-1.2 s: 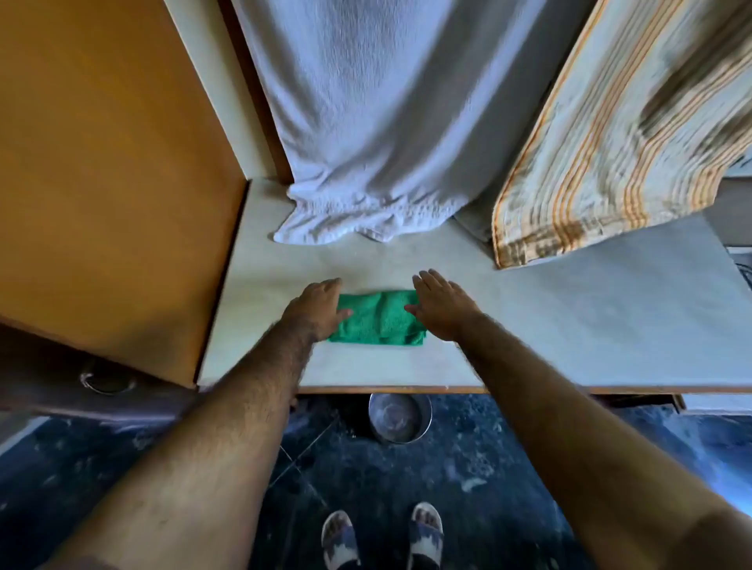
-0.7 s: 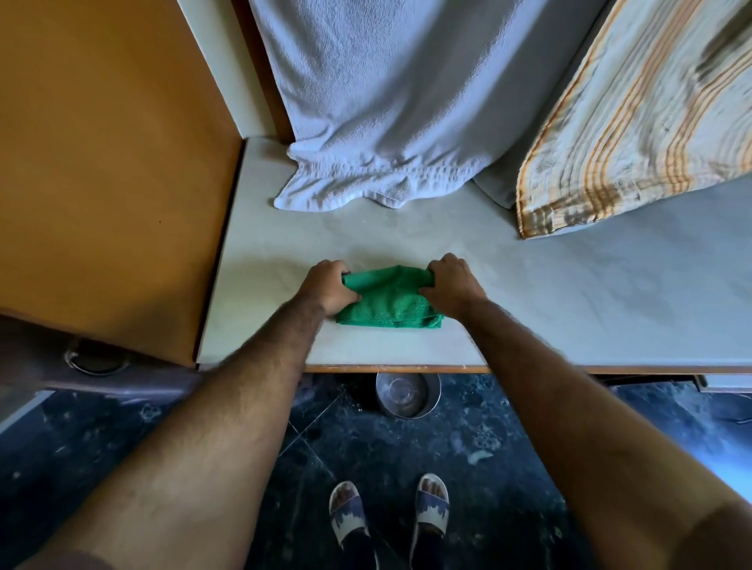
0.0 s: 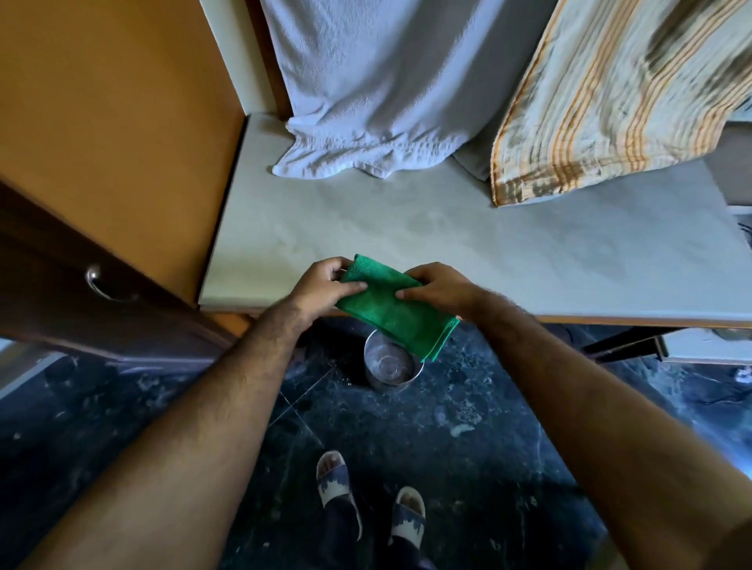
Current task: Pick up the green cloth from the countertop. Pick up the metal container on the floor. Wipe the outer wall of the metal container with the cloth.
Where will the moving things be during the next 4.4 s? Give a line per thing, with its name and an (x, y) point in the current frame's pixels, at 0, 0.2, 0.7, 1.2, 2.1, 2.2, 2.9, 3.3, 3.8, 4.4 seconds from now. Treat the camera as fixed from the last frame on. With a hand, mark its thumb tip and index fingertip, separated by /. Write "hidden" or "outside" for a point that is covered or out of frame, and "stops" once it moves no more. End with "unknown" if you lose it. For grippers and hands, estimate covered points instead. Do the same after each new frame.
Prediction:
green cloth: (394, 306) (393, 352) (355, 403) (334, 377) (367, 370) (363, 375) (369, 371) (385, 354) (357, 377) (380, 370)
perforated metal container: (392, 364) (392, 364) (392, 364) (388, 365) (385, 377) stops
left hand: (366, 288)/(364, 274) (366, 332)/(351, 339) (353, 379)/(366, 381) (332, 361)/(345, 368) (368, 357)/(366, 355) (365, 361)/(360, 357) (368, 366)/(362, 363) (387, 342)/(388, 343) (357, 364)/(354, 362) (380, 359)/(379, 358)
right hand: (398, 295)/(397, 292) (398, 339)/(394, 334) (348, 404)/(347, 389) (362, 383)/(372, 369) (391, 387)/(389, 375) (393, 380)/(393, 372) (400, 379)/(402, 374) (386, 387)/(386, 382) (390, 375)/(390, 372) (389, 372)/(393, 364)

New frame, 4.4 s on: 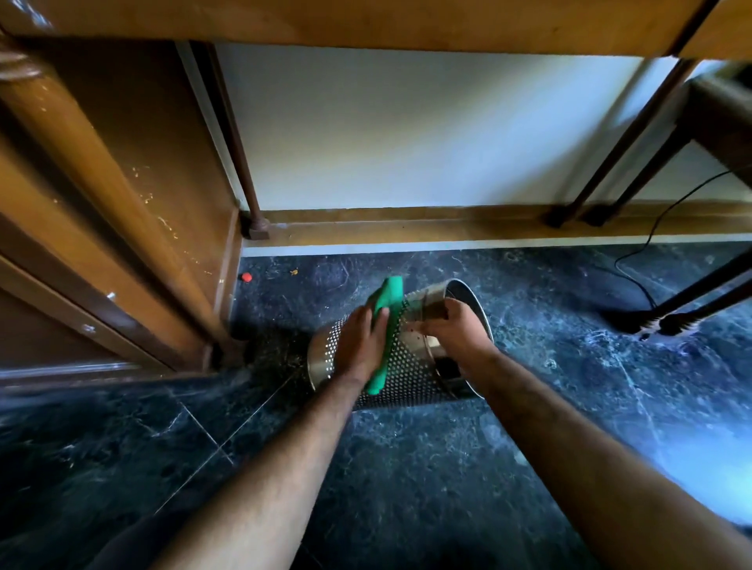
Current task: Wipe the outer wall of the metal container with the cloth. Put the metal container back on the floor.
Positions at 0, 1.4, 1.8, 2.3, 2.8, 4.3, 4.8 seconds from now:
green cloth: (387, 331) (399, 317) (336, 332) (368, 334) (368, 292) (327, 221) hidden
perforated metal container: (403, 349) (387, 342) (386, 344) (393, 341) (383, 359) (396, 295) (396, 295)
left hand: (385, 310)/(380, 316) (401, 298)/(394, 301) (336, 300)/(336, 314) (368, 317)/(362, 325) (370, 257)/(373, 270) (291, 210)/(326, 204) unknown
right hand: (409, 326)/(414, 312) (408, 336)/(410, 320) (403, 360)/(397, 340) (402, 325)/(406, 307) (412, 360)/(395, 339) (413, 259)/(383, 230) unknown

